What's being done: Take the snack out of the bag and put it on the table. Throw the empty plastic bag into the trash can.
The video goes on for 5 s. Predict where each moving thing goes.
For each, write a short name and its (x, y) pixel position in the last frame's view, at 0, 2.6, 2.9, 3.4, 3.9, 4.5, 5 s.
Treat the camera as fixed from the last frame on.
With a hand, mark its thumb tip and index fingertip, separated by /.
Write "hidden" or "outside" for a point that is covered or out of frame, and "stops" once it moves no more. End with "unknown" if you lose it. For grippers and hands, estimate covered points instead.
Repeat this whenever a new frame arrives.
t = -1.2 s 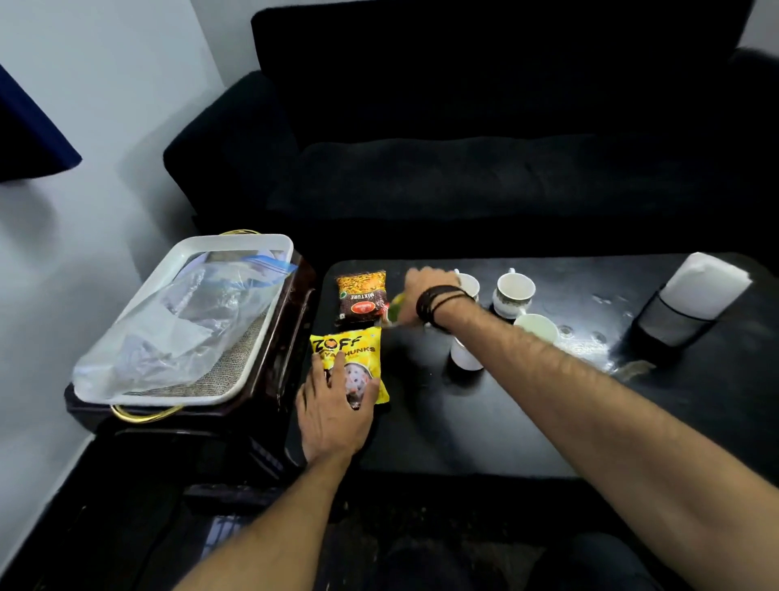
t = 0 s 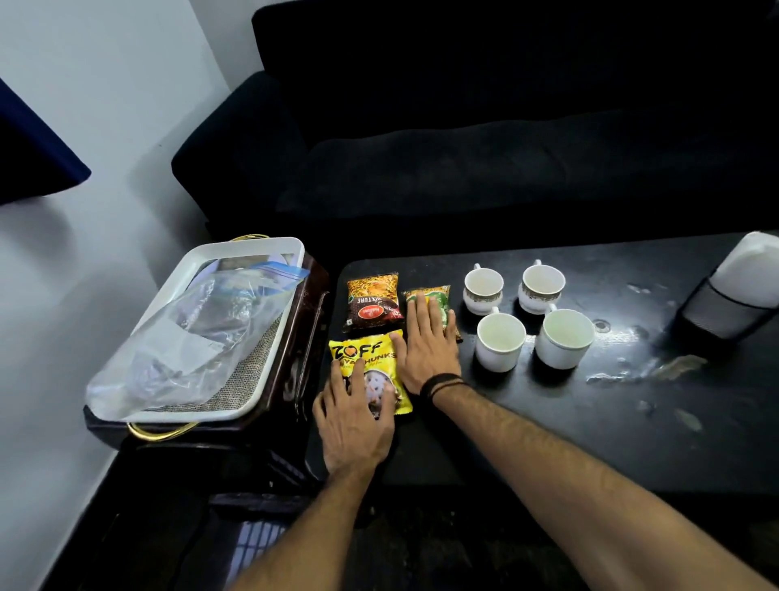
clear plastic zip bag with blue seal: (198, 338) (308, 279) (394, 282) (442, 270) outside outside outside
left hand: (389, 388)/(358, 359) (374, 380)/(356, 364) (391, 330)/(327, 306) (417, 291)/(421, 276) (719, 303)/(742, 299) outside outside
right hand: (394, 330)/(416, 299) (364, 260)/(367, 239) (456, 270)/(455, 251) (491, 275)/(474, 249) (736, 269)/(754, 261) outside outside

